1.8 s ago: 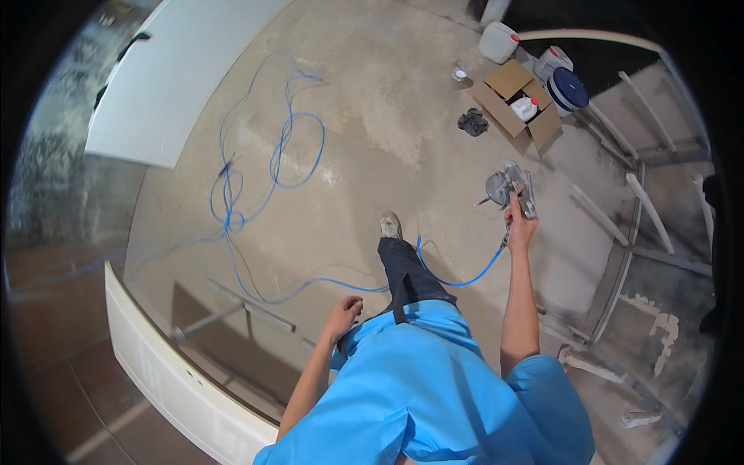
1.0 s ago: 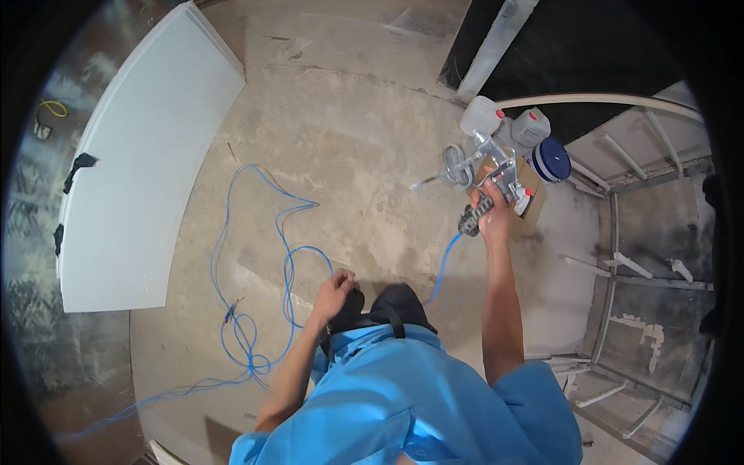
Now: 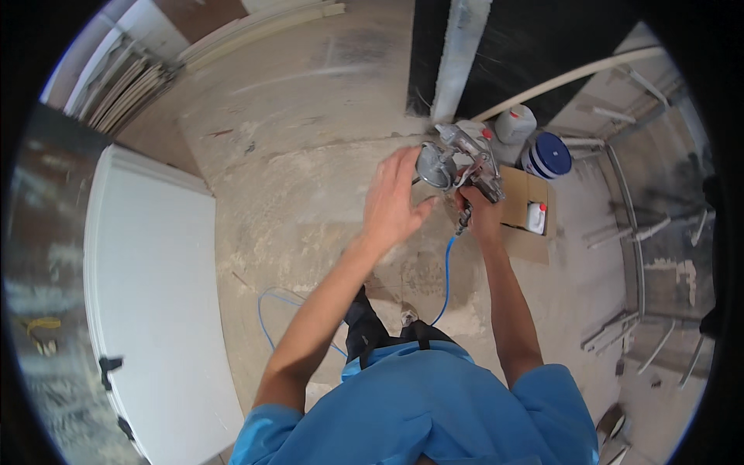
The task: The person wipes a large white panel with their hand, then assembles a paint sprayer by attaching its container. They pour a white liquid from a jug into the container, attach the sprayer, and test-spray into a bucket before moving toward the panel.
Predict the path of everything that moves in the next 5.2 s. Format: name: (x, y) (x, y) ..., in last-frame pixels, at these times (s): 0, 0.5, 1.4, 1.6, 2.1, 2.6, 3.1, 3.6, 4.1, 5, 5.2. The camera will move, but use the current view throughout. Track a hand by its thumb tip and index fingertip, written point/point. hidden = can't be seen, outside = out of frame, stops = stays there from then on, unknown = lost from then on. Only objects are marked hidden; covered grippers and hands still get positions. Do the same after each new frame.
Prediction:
metal paint spray gun: (460, 163) (418, 136) (466, 221) (487, 228) (483, 219) (479, 225) (473, 228) (465, 236) stops
metal paint cup: (468, 222) (468, 222) (468, 222) (468, 222) (464, 222) (466, 224) (462, 229) (455, 234) stops
blue air hose: (448, 285) (406, 201) (460, 263) (462, 265) (463, 255) (458, 265) (454, 266) (448, 268) stops
left hand: (433, 196)/(421, 158) (408, 148)/(398, 125) (413, 233)/(413, 225) (431, 238)/(434, 225) (459, 235)/(467, 212) (462, 234)/(470, 217) (460, 240)/(465, 219) (452, 244)/(458, 224) (458, 223)/(461, 223) (454, 226)/(456, 227) (455, 226)/(456, 227)
right hand: (465, 187)/(461, 175) (410, 153)/(414, 147) (464, 227)/(467, 225) (486, 235)/(487, 230) (478, 225)/(483, 223) (475, 228)/(478, 226) (470, 232)/(474, 230) (460, 242)/(464, 241) (457, 248)/(464, 243) (466, 246)/(470, 238) (466, 246)/(469, 237)

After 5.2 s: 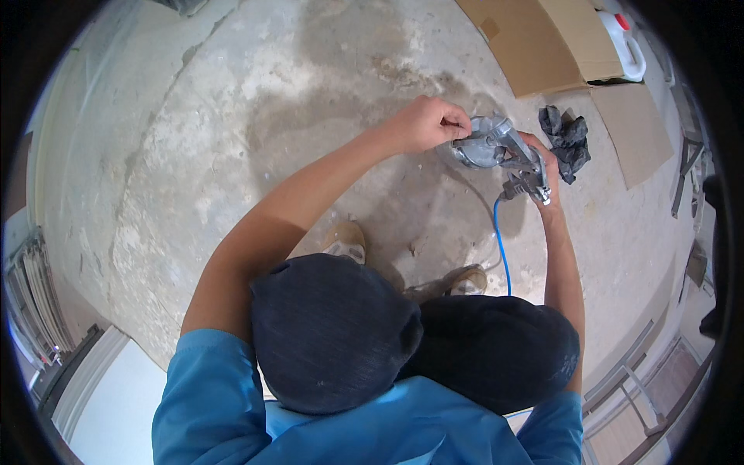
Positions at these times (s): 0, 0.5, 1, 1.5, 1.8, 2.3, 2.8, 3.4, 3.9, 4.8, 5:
metal paint spray gun: (503, 149) (503, 148) (502, 146) (510, 140) (503, 146) (478, 160) (459, 161) (456, 162) (462, 155) (476, 159) (471, 158)
blue air hose: (502, 250) (505, 250) (507, 252) (523, 255) (516, 249) (565, 409) (536, 272) (544, 269) (539, 260) (569, 397) (559, 401)
left hand: (465, 136)/(468, 133) (457, 148)/(461, 132) (458, 140)/(463, 126) (465, 158)/(463, 140) (454, 155)/(454, 140) (441, 153)/(438, 138) (418, 147)/(434, 138) (411, 149)/(434, 134) (419, 153)/(430, 138) (460, 173)/(481, 123) (460, 172)/(486, 125)
right hand: (509, 162)/(508, 137) (509, 157)/(505, 140) (504, 186)/(511, 167) (525, 169)/(521, 158) (516, 175)/(514, 162) (503, 206)/(504, 176) (494, 210)/(502, 182) (492, 216)/(499, 181) (487, 201)/(499, 165) (489, 202)/(500, 166) (482, 204)/(493, 167)

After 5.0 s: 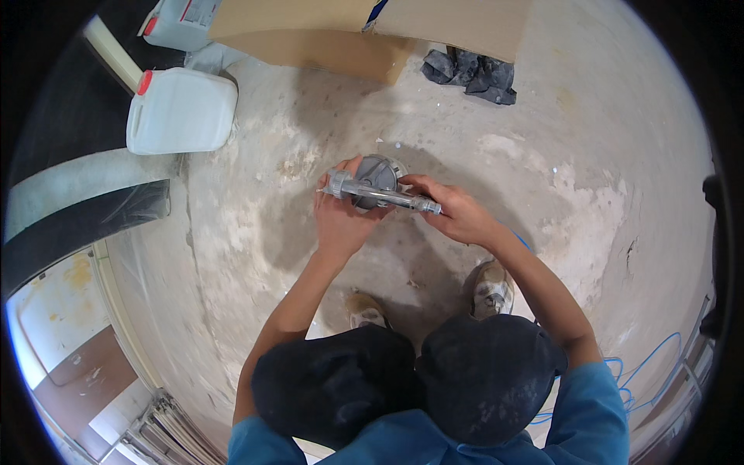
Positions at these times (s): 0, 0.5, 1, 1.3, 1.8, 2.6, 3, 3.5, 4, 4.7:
metal paint spray gun: (377, 192) (375, 192) (377, 188) (395, 175) (405, 162) (402, 168) (400, 170) (401, 178) (395, 177) (395, 174)
metal paint cup: (379, 177) (379, 178) (373, 178) (375, 190) stops
blue air hose: (628, 374) (635, 374) (644, 365) (623, 389) (475, 243) (482, 245) (476, 239) (617, 393) (490, 253) (482, 250)
left hand: (387, 206)/(360, 158) (384, 207)/(360, 159) (388, 207)/(360, 158) (366, 214)/(327, 169) (370, 197)/(353, 163) (355, 179)/(360, 164) (354, 171)/(357, 152) (367, 171)/(364, 154) (382, 194)/(373, 179) (389, 208)/(366, 176)
right hand: (422, 218)/(403, 180) (409, 227)/(393, 151) (399, 208)/(392, 166) (406, 191)/(401, 158) (423, 178)/(435, 181) (417, 185)/(420, 170) (415, 186)/(417, 173) (412, 194)/(409, 169) (427, 205)/(382, 151) (429, 202)/(383, 163)

